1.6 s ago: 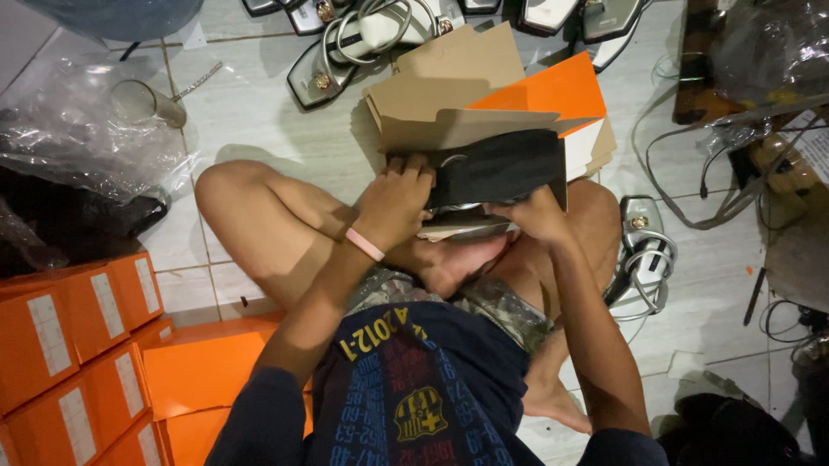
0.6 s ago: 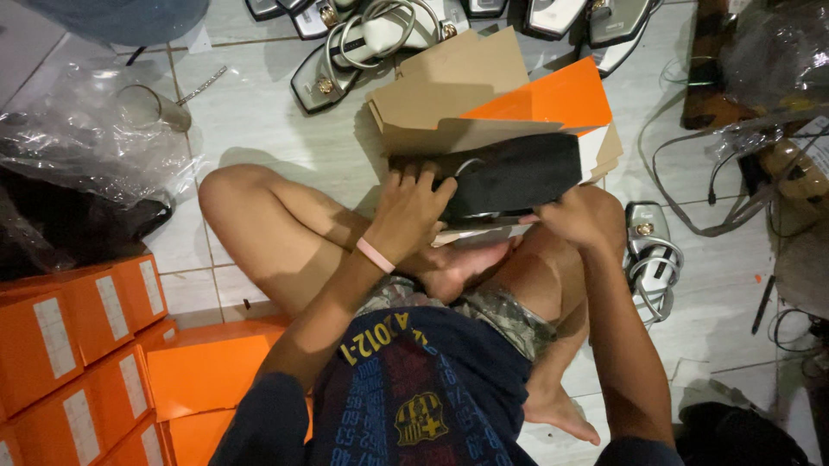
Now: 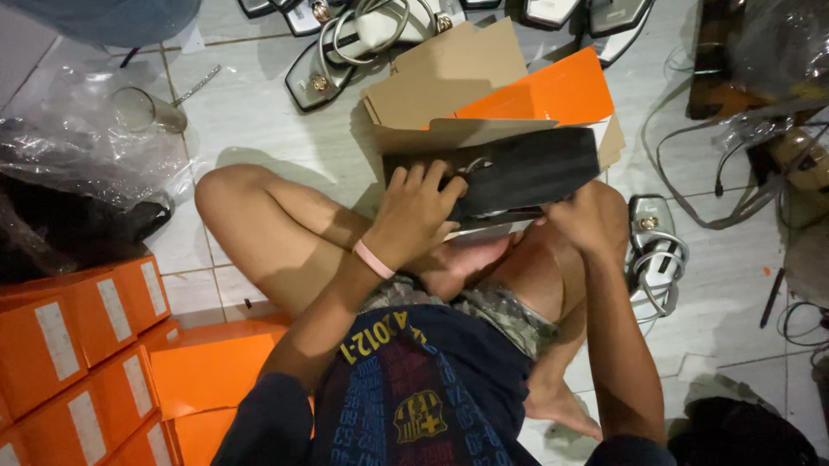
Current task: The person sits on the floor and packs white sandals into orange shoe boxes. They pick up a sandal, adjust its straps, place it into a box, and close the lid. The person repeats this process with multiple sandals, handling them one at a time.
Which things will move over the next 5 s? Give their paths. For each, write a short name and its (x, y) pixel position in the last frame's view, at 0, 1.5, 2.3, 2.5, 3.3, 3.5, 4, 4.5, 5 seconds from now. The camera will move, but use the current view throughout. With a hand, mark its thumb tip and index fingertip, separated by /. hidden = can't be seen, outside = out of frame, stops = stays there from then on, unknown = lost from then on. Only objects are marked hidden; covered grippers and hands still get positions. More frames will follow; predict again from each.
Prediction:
black-soled sandal: (505, 172) (473, 170) (488, 177) (490, 172) (468, 163) stops
left hand: (455, 228)/(462, 186) (392, 193)/(388, 158) (457, 167)/(474, 142) (457, 168)/(469, 145) (402, 205)/(391, 165) (399, 198)/(404, 142) (426, 200)/(409, 165) (416, 188)/(407, 147) (433, 193)/(398, 135)
right hand: (538, 195)/(545, 170) (549, 210)/(542, 177) (548, 205)/(539, 189) (548, 202)/(536, 182) (532, 220)/(541, 174) (537, 209)/(540, 166) (511, 203)/(523, 165) (457, 122)/(467, 59) (482, 156)/(482, 94)

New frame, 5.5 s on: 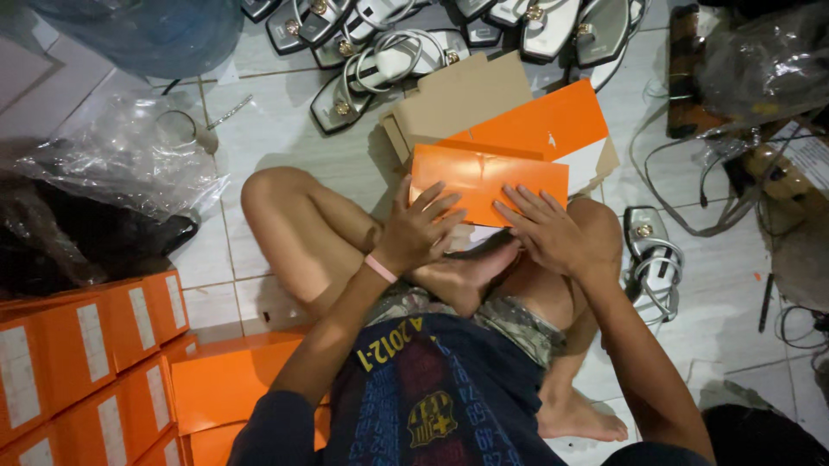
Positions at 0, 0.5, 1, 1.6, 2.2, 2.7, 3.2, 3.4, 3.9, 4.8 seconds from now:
orange shoe box: (488, 188) (485, 186) (485, 189) (484, 191) (485, 186) (473, 174) (395, 201) (344, 229) (228, 326) (231, 308)
left hand: (454, 228)/(462, 209) (447, 230)/(462, 206) (468, 235)/(467, 226) (476, 229)/(467, 210) (495, 245)/(490, 221) (498, 247)/(496, 226) (425, 209)/(436, 158) (349, 289)/(362, 193) (220, 339)/(237, 273) (278, 275)/(279, 265)
right hand: (513, 234)/(493, 201) (516, 242)/(490, 210) (491, 249)/(495, 240) (484, 232)/(504, 230) (498, 223)/(496, 214) (510, 215)/(525, 150) (447, 243)/(433, 173) (436, 280)/(441, 212) (442, 236)/(435, 213) (463, 234)/(457, 221)

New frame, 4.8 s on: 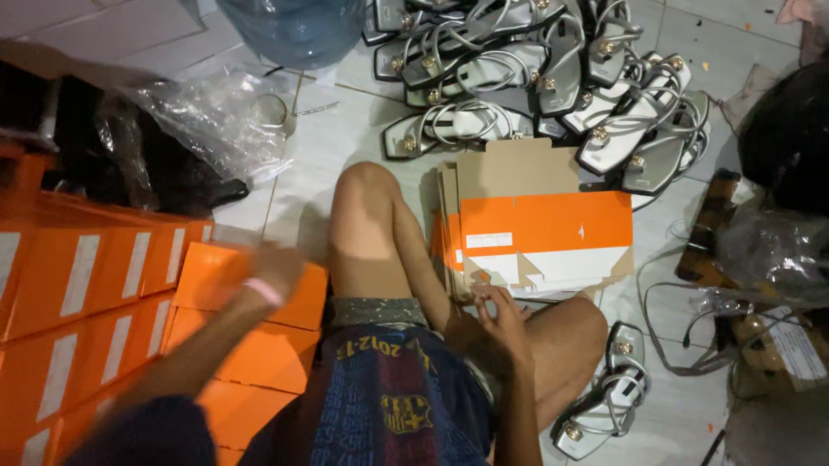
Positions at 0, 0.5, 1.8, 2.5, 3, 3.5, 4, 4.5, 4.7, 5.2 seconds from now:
orange shoe box: (544, 223) (551, 236) (520, 257) (538, 261) (533, 256) (522, 264) (530, 247) (544, 253) stops
left hand: (300, 264)/(303, 255) (510, 297)/(539, 296) (475, 232)/(470, 181) (515, 234)/(528, 195) (510, 245)/(501, 219) (478, 179)/(479, 165) (518, 151)/(498, 186) (406, 178)/(383, 153) (404, 168)/(386, 157) (406, 171)/(394, 163)
right hand: (472, 294)/(472, 280) (494, 337)/(499, 321) (508, 251)/(532, 263) (554, 277)/(562, 258) (538, 267)/(598, 237) (559, 264)/(584, 253) (526, 303)/(555, 283) (658, 145)/(684, 137) (580, 38)/(597, 47) (567, 59)/(569, 58)

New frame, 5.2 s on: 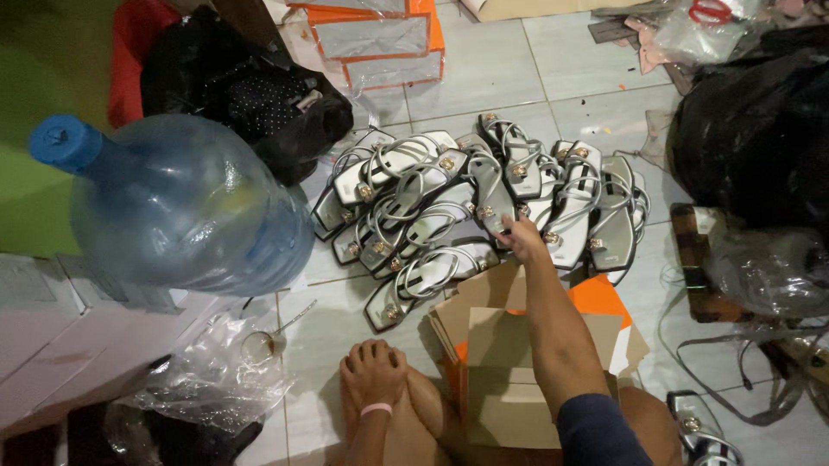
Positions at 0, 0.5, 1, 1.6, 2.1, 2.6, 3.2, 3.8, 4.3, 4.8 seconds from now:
white strappy sandal: hidden (494, 137) (547, 104) (435, 364) (482, 401) (489, 439) (512, 452) (524, 447) (502, 415) (505, 417)
white strappy sandal: (491, 194) (513, 193) (619, 251) outside outside stops
left hand: (396, 343)/(383, 339) (394, 341)/(382, 338) (399, 347)/(383, 335) (438, 373)/(451, 352) (447, 370)/(491, 360) (442, 398)/(497, 382) (475, 411)/(525, 408) (505, 404)/(533, 392) (463, 395)/(500, 385) (460, 414)/(505, 404)
right hand: (488, 198)/(489, 192) (513, 192)/(513, 187) (635, 299)/(631, 261) outside/(564, 461) (623, 465)/(622, 438) (538, 464)/(541, 430) (573, 433)/(562, 383) (556, 442)/(534, 421) outside outside/(509, 452)

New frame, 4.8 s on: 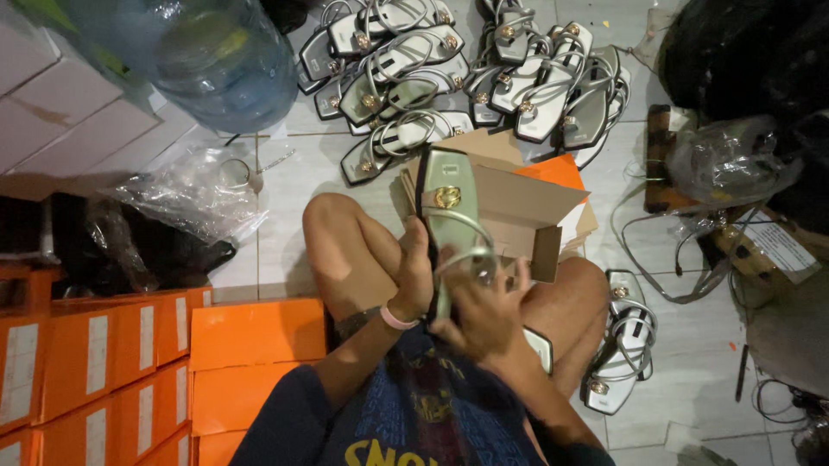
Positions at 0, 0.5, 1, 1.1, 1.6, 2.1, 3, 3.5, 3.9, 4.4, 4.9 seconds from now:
white strappy sandal: (452, 236) (450, 255) (447, 266) (443, 265) (449, 289) (440, 299) (443, 329) (463, 341) (468, 330) (465, 254) (458, 270)
left hand: (412, 226)/(454, 228) (407, 209)/(456, 208) (413, 221)/(465, 234) (405, 222)/(453, 227) (435, 246)/(473, 268) (441, 261)/(464, 278) (460, 295)/(473, 285) (482, 325)/(487, 306) (476, 322)/(487, 276) (466, 270)/(452, 220) (467, 277)/(468, 222)
right hand: (437, 318)/(451, 261) (505, 310)/(485, 279) (466, 316)/(469, 260) (481, 296)/(481, 240) (490, 254)/(474, 231) (484, 253)/(472, 232) (495, 276)/(487, 262) (510, 290)/(503, 281) (533, 272)/(523, 264) (477, 271)/(477, 255) (480, 270)/(477, 245)

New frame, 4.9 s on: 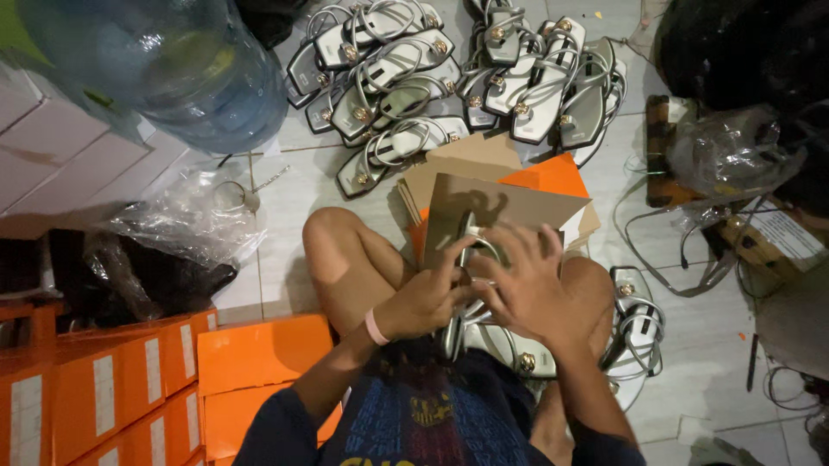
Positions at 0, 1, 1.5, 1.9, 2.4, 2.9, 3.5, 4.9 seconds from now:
white strappy sandal: (461, 285) (452, 305) (441, 286) (480, 350) (471, 316) (481, 316) (488, 350) (497, 340)
left hand: (471, 290)/(469, 235) (470, 305)/(480, 242) (438, 332)/(443, 290) (484, 334)/(507, 274) (449, 326)/(459, 294) (477, 346)/(509, 315) (486, 337)/(516, 308) (474, 356)/(486, 330)
right hand: (484, 283)/(479, 259) (481, 301)/(476, 292) (484, 344)/(480, 328) (481, 318)/(479, 301) (509, 341)/(504, 341) (501, 341)/(492, 334) (496, 342)/(479, 321) (534, 376)/(534, 371)

